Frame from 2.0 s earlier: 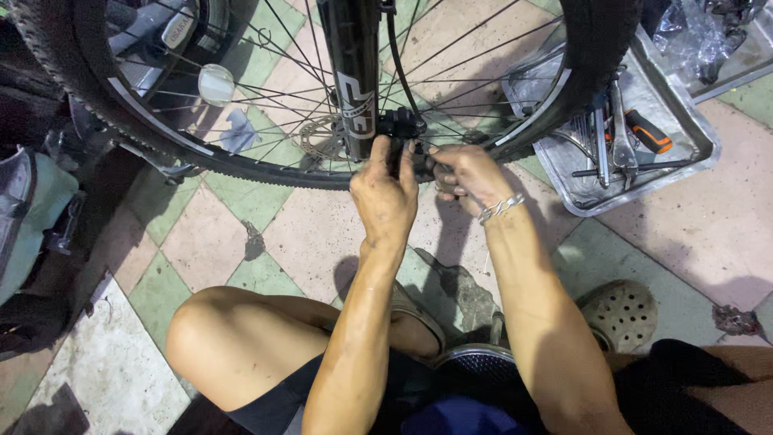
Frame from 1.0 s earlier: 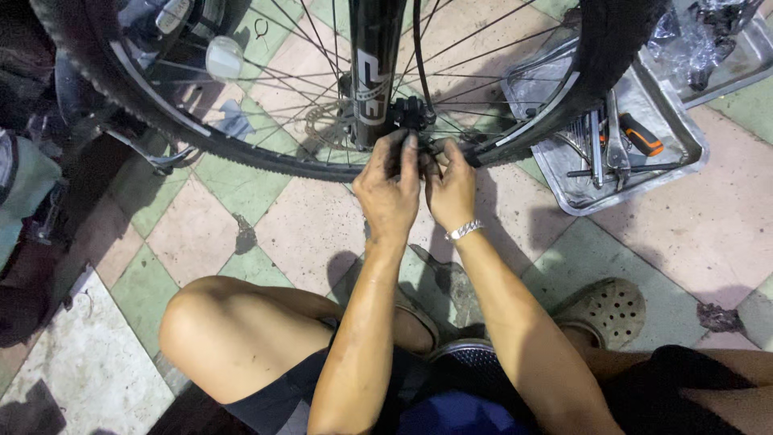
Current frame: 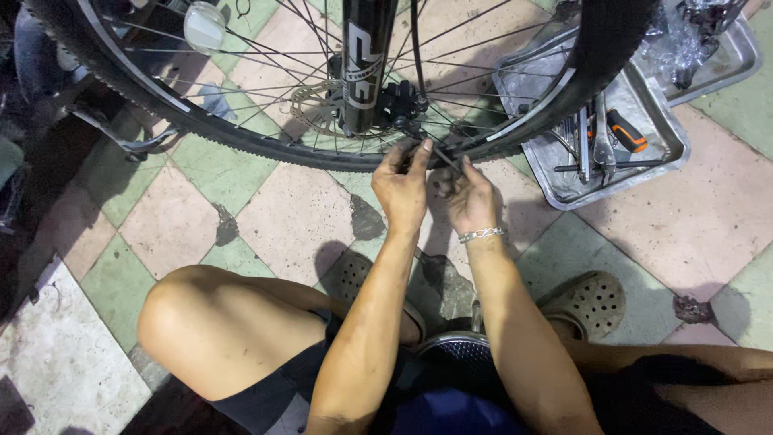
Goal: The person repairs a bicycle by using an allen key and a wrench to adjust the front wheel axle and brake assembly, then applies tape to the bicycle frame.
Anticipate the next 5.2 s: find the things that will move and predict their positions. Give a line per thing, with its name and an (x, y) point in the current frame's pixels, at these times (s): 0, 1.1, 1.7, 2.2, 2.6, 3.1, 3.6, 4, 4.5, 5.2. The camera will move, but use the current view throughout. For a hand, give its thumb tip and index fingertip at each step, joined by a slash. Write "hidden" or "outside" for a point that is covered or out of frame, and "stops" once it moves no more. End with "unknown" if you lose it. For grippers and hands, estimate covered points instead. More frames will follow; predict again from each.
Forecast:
large silver allen key: (442, 157) (436, 168) (427, 157) (425, 142) (422, 139) (426, 154) (423, 142) (423, 138) (422, 143) (428, 135)
black mountain bicycle: (365, 51) (365, 51) (337, 33) (327, 17) outside (358, 13) stops
left hand: (428, 144)/(422, 142) (428, 139)/(421, 138) (376, 141)/(380, 129) (370, 109)/(373, 107) (381, 103)/(386, 102) (386, 107)/(391, 109) (391, 107)/(395, 108) (380, 108)/(377, 103) (380, 107)/(385, 114) (386, 111)/(369, 118)
right hand: (468, 159)/(455, 160) (446, 179)/(442, 172) (442, 154)/(449, 140) (442, 159)/(449, 145) (428, 160)/(431, 142) (429, 160)/(427, 146) (425, 152)/(427, 145) (425, 152)/(429, 143) (426, 158)/(425, 146) (435, 150)/(429, 141)

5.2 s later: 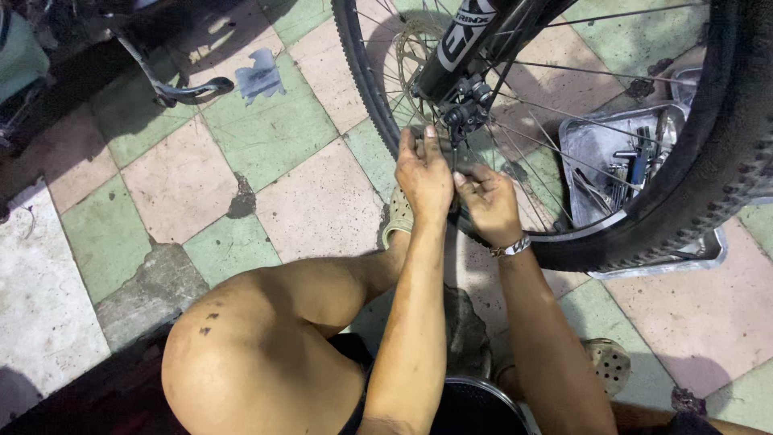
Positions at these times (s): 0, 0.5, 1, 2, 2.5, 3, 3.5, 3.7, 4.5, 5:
large silver allen key: (455, 167) (458, 180) (457, 186) (453, 186) (457, 187) (462, 187) (454, 184) stops
left hand: (430, 130)/(407, 130) (425, 125)/(402, 126) (427, 120)/(404, 123) (427, 133)/(442, 150) (428, 119)/(425, 120) (417, 122)/(415, 117) (420, 120)/(419, 126) stops
right hand: (457, 182)/(454, 172) (443, 213)/(437, 200) (454, 211)/(447, 209) (476, 223)/(465, 206) (486, 225)/(471, 213) (487, 220)/(469, 208) (480, 217)/(468, 213) (477, 215)/(464, 209) (467, 217)/(456, 196) (457, 217)/(454, 195)

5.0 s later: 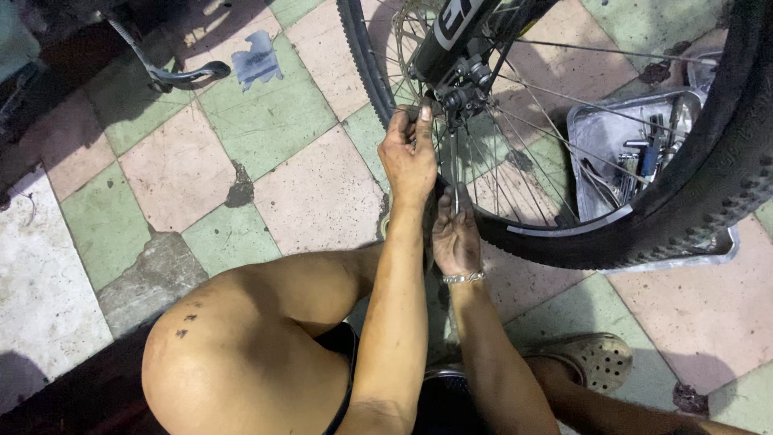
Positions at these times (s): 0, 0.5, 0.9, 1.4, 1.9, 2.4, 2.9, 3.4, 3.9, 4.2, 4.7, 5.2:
large silver allen key: (455, 179) (455, 179) (461, 175) (459, 172) (440, 196) (411, 157) (408, 155) (401, 159) (414, 177) (427, 196) (444, 220) (600, 177)
black mountain bicycle: (457, 19) (457, 19) (457, 19) (457, 19) (457, 19) (457, 19) (457, 19) (457, 19) (457, 19) (457, 19) (457, 19) outside
left hand: (426, 111)/(426, 113) (426, 110)/(423, 115) (426, 112)/(423, 115) (426, 112)/(424, 114) (427, 122)/(429, 118) (425, 127)/(426, 106) (425, 122)/(427, 108) (421, 123)/(428, 114) (430, 126)/(435, 119) (431, 125)/(437, 123) (428, 125)/(433, 119) (424, 144)/(406, 135)
right hand: (461, 211)/(459, 187) (459, 212)/(451, 198) (487, 198)/(461, 198) (489, 198)/(461, 206) (481, 180)/(467, 183) (452, 148)/(449, 145) (451, 144)/(450, 139) (443, 148)/(444, 144) (463, 149)/(442, 156) (468, 148)/(443, 165) (491, 169)/(473, 182) (653, 132)/(624, 149)

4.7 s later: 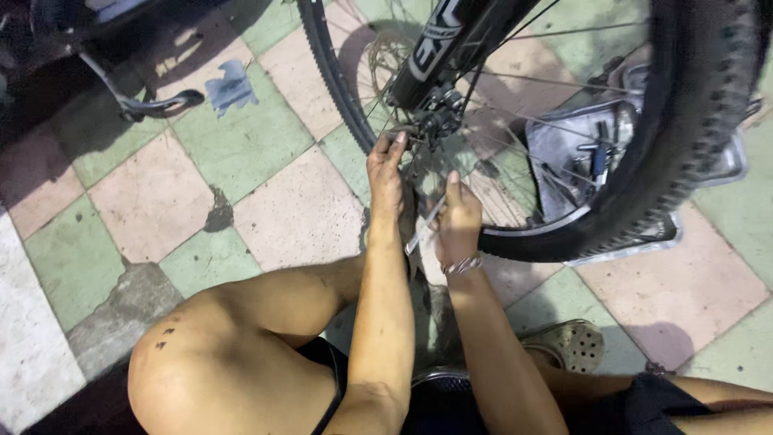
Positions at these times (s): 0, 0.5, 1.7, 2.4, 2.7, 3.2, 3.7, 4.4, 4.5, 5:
large silver allen key: (426, 224) (563, 174) hidden hidden hidden hidden hidden hidden hidden hidden
small silver allen key: (391, 135) hidden (215, 298) (422, 80) (455, 125) (455, 123) (458, 128) stops
black mountain bicycle: (437, 41) (505, 3) (560, 83) stops
left hand: (404, 136)/(409, 130) (402, 154)/(384, 147) (98, 208)/(137, 201) (403, 53)/(400, 60) (427, 91)/(420, 89) (422, 96)/(420, 88) (437, 86)/(426, 101) (431, 95)/(429, 108) (428, 99)/(433, 104) (429, 103)/(434, 107)
right hand: (466, 173)/(451, 186) (603, 131)/(580, 148) (597, 233)/(598, 217) (528, 181)/(533, 162) (529, 181)/(530, 162) (533, 188)/(520, 174) (537, 190)/(521, 175) stops

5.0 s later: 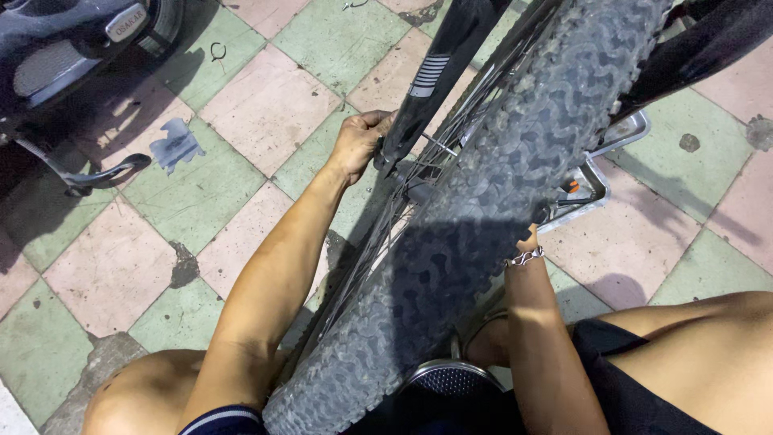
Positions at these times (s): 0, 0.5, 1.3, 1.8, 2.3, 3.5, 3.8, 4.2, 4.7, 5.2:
left hand: (395, 119)/(401, 121) (395, 116)/(399, 122) (394, 128)/(392, 134) (395, 131)/(402, 109) (395, 115)/(396, 119) (397, 105)/(399, 117) (393, 102)/(396, 116) outside/(260, 19) unknown
right hand: (516, 177)/(495, 164) (515, 178)/(494, 166) (515, 181)/(492, 168) (515, 184)/(492, 171) (518, 189)/(490, 177) (504, 186)/(488, 177) (509, 183)/(498, 176) (694, 168)/(711, 152) outside unknown

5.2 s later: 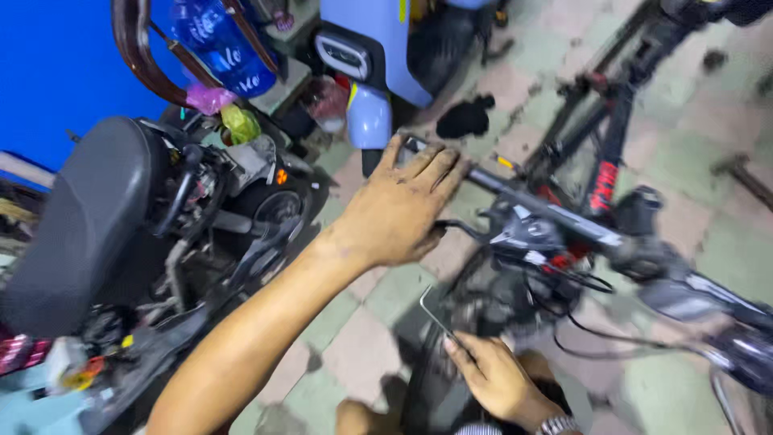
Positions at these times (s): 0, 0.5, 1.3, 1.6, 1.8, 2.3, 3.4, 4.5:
large silver allen key: (434, 315) (434, 320) (428, 326) (424, 335) (424, 337) (426, 339) (423, 342) (423, 316)
black mountain bicycle: (568, 230) (563, 243) (563, 256) (570, 254) (569, 254) (574, 253) (567, 257) (509, 253)
left hand: (445, 238)/(466, 157) (433, 243)/(450, 202) (439, 263)/(451, 204) (432, 259)/(452, 208) (436, 254)/(451, 202) (436, 246)/(449, 211) (446, 231)/(450, 221) (403, 304)/(407, 308)
right hand: (451, 346)/(454, 354) (437, 352)/(437, 375) (429, 355)/(429, 377) (427, 360)/(429, 380) (428, 363)/(428, 381) (428, 367)/(428, 387) (427, 366)/(431, 394) (427, 326)/(433, 326)

